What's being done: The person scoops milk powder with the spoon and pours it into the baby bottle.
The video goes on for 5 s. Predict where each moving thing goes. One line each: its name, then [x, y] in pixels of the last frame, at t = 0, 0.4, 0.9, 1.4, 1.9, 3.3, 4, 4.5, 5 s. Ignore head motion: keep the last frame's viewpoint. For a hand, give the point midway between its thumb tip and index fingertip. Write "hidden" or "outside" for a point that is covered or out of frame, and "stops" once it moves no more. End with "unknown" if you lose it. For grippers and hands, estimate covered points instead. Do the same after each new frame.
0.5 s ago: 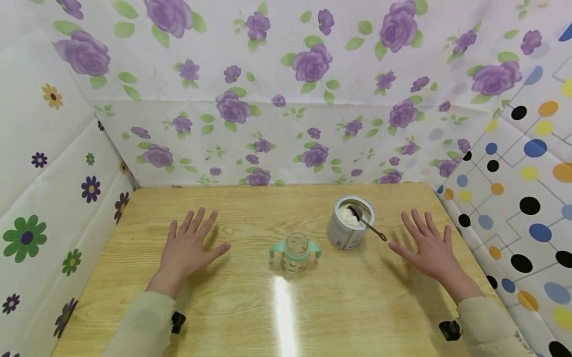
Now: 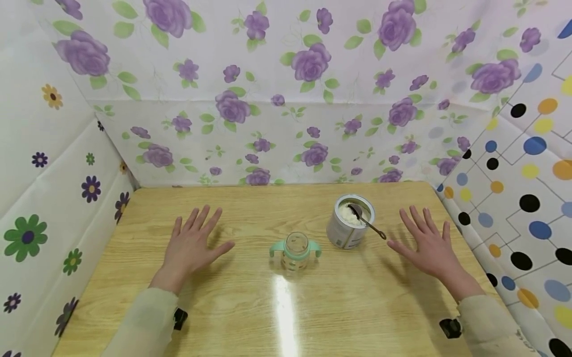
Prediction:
dark metal spoon: [366, 222] [366, 222] [366, 222] [366, 222] [366, 222] [366, 222] [368, 221] [368, 221] [367, 207]
right hand: [389, 224] [387, 224] [381, 226] [373, 227] [371, 226] [369, 226] [367, 227] [369, 223] [368, 208]

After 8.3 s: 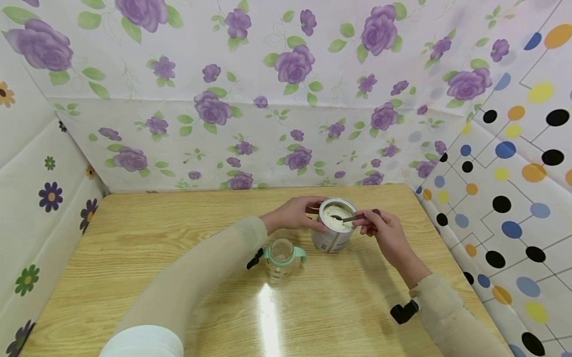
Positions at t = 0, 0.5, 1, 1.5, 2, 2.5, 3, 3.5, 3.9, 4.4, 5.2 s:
right hand: [354, 212] [360, 210] stops

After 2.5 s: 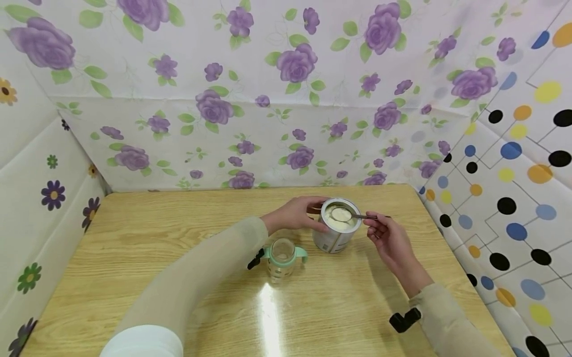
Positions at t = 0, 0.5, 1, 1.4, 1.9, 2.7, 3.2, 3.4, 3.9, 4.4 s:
left hand: [327, 213] [327, 214] [327, 214] [327, 214] [318, 209] [286, 217] [280, 242] [281, 247] stops

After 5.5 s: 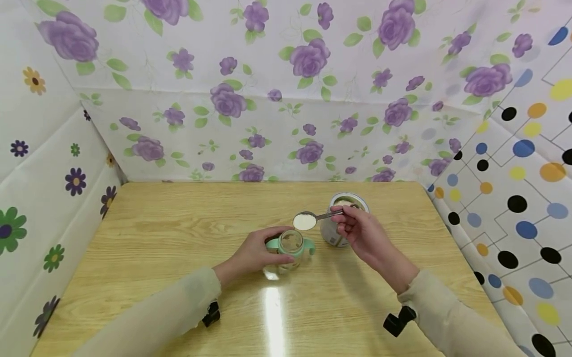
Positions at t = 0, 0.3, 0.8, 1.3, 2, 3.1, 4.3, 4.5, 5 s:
dark metal spoon: [323, 216] [317, 223] [314, 228] [312, 229] [308, 234] [306, 242] [312, 233] [317, 230] [320, 229]
right hand: [334, 207] [326, 214] [320, 217] [317, 218] [307, 227] [303, 240] [313, 229] [319, 223] [325, 222]

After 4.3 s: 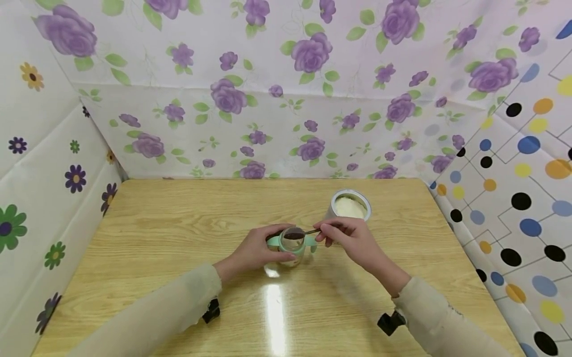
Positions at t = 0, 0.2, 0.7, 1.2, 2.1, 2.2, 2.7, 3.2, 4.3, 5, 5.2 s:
dark metal spoon: [314, 231] [318, 228] [321, 227] [346, 211] [371, 208] [371, 208] [372, 209] [372, 205] [364, 206] stops
left hand: [293, 240] [293, 240] [292, 240] [293, 240] [292, 240] [292, 238] [307, 204] [327, 204] [338, 206] stops
right hand: [315, 227] [321, 221] [327, 219] [353, 205] [375, 203] [374, 204] [375, 204] [375, 202] [361, 203] stops

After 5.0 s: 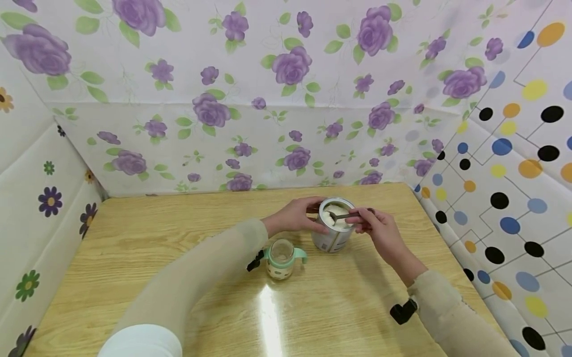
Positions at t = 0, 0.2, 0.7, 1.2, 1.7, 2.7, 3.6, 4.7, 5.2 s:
right hand: [349, 210] [353, 210] [362, 210] stops

